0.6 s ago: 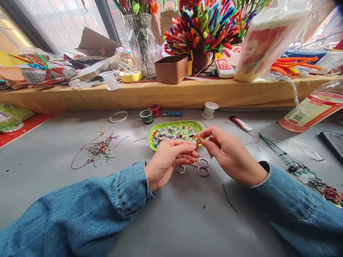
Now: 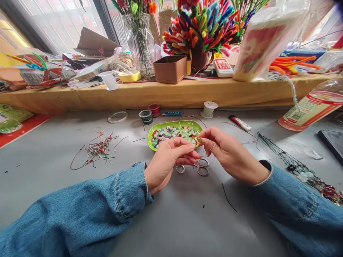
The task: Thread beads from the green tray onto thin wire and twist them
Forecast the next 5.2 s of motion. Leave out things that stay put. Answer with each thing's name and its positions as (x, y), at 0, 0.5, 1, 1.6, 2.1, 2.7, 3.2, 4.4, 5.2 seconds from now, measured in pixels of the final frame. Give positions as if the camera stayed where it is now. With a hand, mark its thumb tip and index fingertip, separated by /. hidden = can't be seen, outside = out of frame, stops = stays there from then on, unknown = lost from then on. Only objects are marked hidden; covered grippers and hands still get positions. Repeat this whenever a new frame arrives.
red wire with threaded beads: (198, 141) (198, 142) (194, 141) (196, 143) (191, 136) (193, 134) (193, 139) (196, 141) (198, 140)
left hand: (195, 146)/(195, 150) (196, 149)/(200, 148) (197, 145)/(198, 144) (195, 143)/(196, 141) (192, 139)/(193, 136) (192, 136)/(193, 131) (194, 138)/(195, 134) (199, 144)/(204, 146) (199, 142)/(201, 146)
right hand: (202, 139)/(200, 142) (202, 140)/(199, 141) (203, 143)/(196, 139) (194, 149)/(191, 147) (192, 147)/(185, 142) (190, 147)/(185, 151) (192, 151)/(192, 159) (203, 144)/(193, 140) (203, 135)/(195, 134)

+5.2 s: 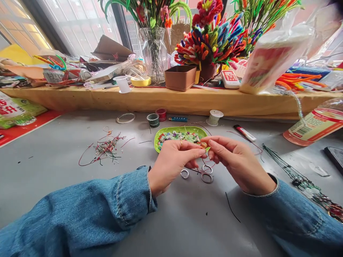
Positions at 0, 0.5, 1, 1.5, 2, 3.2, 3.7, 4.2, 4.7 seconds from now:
left hand: (207, 149)/(208, 153) (206, 148)/(208, 154) (206, 151)/(204, 157) (206, 150)/(205, 150) (201, 149)/(204, 151) (204, 150)/(204, 151) (207, 157)/(209, 161) (207, 153)/(210, 157) (206, 152)/(206, 154)
right hand: (211, 143)/(201, 141) (201, 156)/(195, 157) (196, 160)/(197, 169) (202, 154)/(197, 159) (200, 156)/(201, 166) (195, 161)/(190, 168) (209, 155)/(201, 152) (205, 150)/(201, 147) (209, 147)/(201, 141)

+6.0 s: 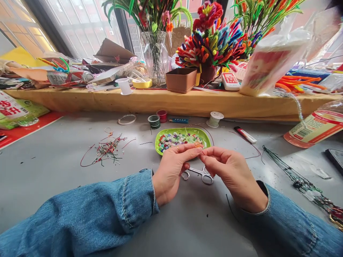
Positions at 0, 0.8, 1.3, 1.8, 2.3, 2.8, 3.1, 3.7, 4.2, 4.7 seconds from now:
red wire with threaded beads: (199, 147) (198, 146) (200, 146) (199, 146) (196, 147) (199, 153) (203, 154) (202, 153) (201, 155) (199, 153)
left hand: (202, 149)/(202, 148) (202, 147)/(203, 147) (201, 148)/(204, 149) (201, 146)/(203, 148) (201, 148)/(200, 148) (204, 157)/(207, 157) (205, 158)/(206, 158) (204, 155)/(204, 158) (201, 158)/(201, 158) (195, 151)/(199, 153)
right hand: (200, 155)/(200, 159) (202, 156)/(198, 158) (202, 156)/(204, 165) (203, 156)/(199, 162) (201, 165)/(199, 172) (206, 156)/(197, 150) (205, 154)/(198, 149) (205, 153)/(196, 146) stops

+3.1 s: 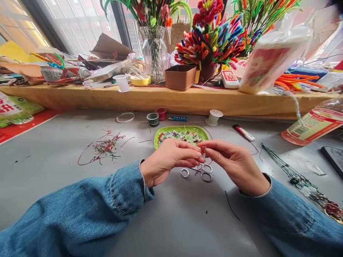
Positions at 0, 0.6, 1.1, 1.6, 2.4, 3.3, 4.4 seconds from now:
left hand: (205, 155)/(205, 156) (203, 152)/(203, 156) (201, 156)/(201, 155) (195, 149)/(198, 151) (204, 154)/(203, 150) (198, 155)/(202, 158) (200, 158)/(199, 151)
right hand: (205, 151)/(198, 147) (205, 150)/(196, 144) (203, 150)/(195, 147) (204, 150)/(196, 145) (205, 149)/(201, 150) (213, 142)/(210, 145) (214, 144)/(213, 145)

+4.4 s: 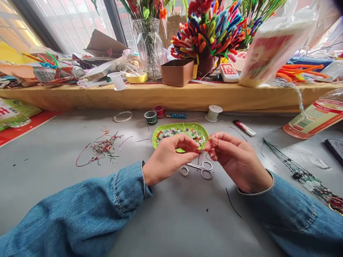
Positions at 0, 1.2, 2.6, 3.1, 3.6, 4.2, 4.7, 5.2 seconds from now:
red wire with threaded beads: (202, 151) (198, 152) (197, 153) (196, 151) (198, 155) (196, 161) (193, 161) (196, 170)
left hand: (199, 155)/(198, 148) (200, 156)/(199, 149) (198, 159)/(195, 150) (197, 154)/(192, 149) (197, 156)/(198, 152) (194, 161)/(193, 163) (189, 165)/(188, 163) (194, 171)/(191, 167)
right hand: (213, 141)/(212, 141) (204, 151)/(200, 155) (203, 151)/(201, 157) (203, 149)/(200, 156) (202, 153)/(201, 159) (199, 156)/(200, 164) (197, 159)/(197, 167) (208, 148)/(217, 167)

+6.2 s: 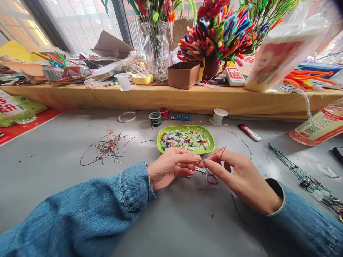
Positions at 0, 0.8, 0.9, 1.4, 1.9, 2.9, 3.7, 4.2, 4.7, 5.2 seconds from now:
red wire with threaded beads: (202, 163) (206, 165) (206, 165) (209, 169) (202, 162) (201, 164) (204, 161) (203, 160) (202, 159) (203, 163)
left hand: (203, 157)/(203, 164) (207, 163)/(207, 169) (208, 165)/(207, 170) (210, 170)/(209, 174) (202, 156)/(200, 161) (203, 157)/(200, 162) (205, 161)/(200, 159) (205, 162)/(197, 156) (205, 162)/(196, 159) (205, 165)/(197, 162)
right hand: (207, 165)/(211, 171) (211, 154)/(215, 166) (211, 154)/(215, 168) (208, 155)/(215, 170) (211, 153)/(206, 169) (205, 165)/(201, 172) (207, 159)/(204, 169) (233, 152)/(227, 136) (211, 160)/(201, 164) (207, 163)/(202, 171)

